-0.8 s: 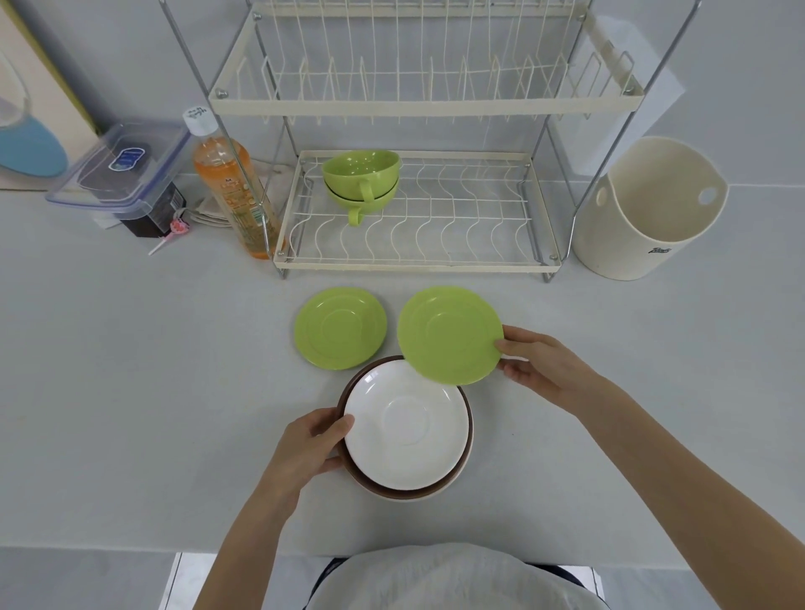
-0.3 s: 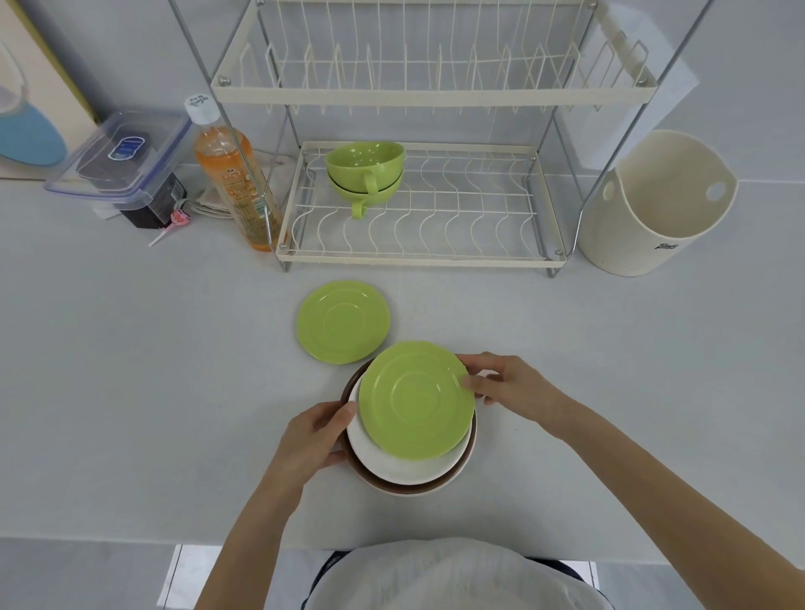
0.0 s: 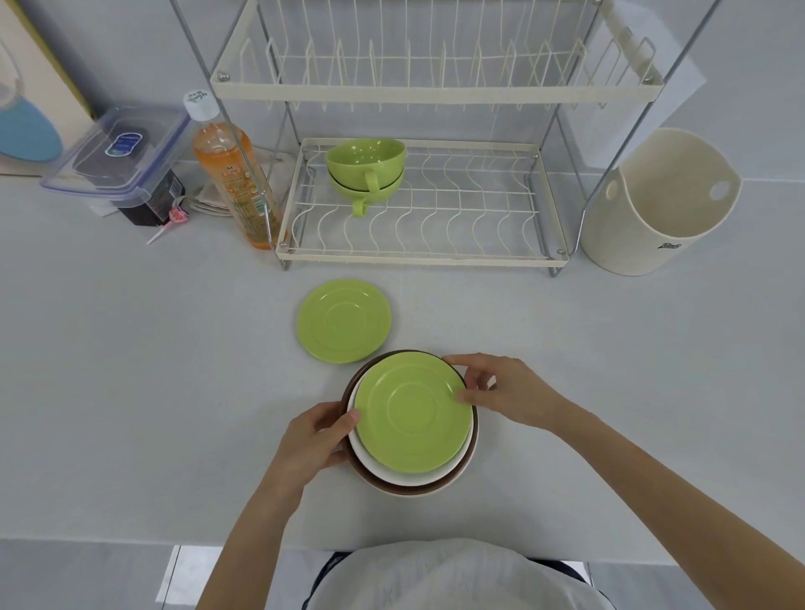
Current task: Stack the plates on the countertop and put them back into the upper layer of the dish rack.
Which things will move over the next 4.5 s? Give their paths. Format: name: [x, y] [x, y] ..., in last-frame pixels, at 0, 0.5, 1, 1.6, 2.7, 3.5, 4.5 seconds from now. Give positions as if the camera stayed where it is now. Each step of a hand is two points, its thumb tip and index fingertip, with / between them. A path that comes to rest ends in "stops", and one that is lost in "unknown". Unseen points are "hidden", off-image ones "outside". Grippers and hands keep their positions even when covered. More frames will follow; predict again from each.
green saucer: [343, 321] [342, 319] [364, 312] [428, 392] [409, 418] [524, 220] outside
white plate: [409, 478] [409, 478] [409, 478] [409, 478] [407, 484] [550, 303] outside
brown-rimmed plate: [410, 425] [410, 425] [410, 425] [410, 425] [409, 421] [516, 228] outside
left hand: [356, 406]/[358, 399] [357, 408]/[358, 400] [356, 408]/[357, 401] [353, 415]/[357, 404] [366, 407]/[361, 401] [471, 198]/[462, 201] outside
right hand: [452, 391]/[437, 359] [385, 317]/[393, 316] [406, 318]/[399, 312] [474, 374]/[460, 368] [453, 405]/[457, 389] [611, 194]/[595, 192] outside

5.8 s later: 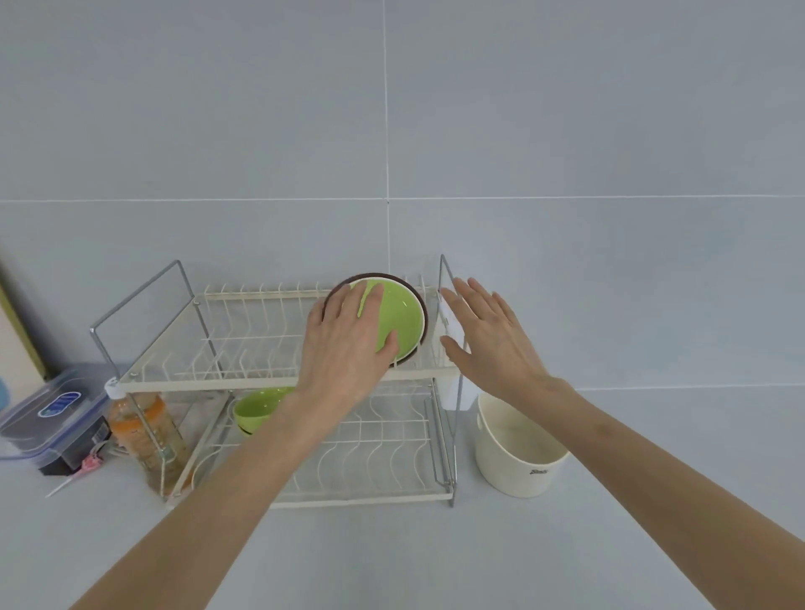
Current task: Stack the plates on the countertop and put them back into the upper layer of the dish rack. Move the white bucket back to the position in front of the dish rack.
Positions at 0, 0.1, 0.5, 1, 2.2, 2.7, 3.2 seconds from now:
white bucket: [519, 449] [519, 449] [519, 449] [530, 421] [511, 547] [401, 557] [373, 541]
left hand: [391, 325]/[373, 277] [412, 358]/[395, 315] [484, 449]/[468, 406] [515, 440]/[478, 412] [466, 587]/[464, 538] [347, 600]/[354, 547] [320, 576]/[326, 527]
right hand: [443, 327]/[444, 276] [465, 345]/[466, 293] [539, 400]/[543, 349] [563, 424]/[576, 386] [572, 547]/[573, 554] [459, 552]/[454, 560] [430, 544]/[418, 551]

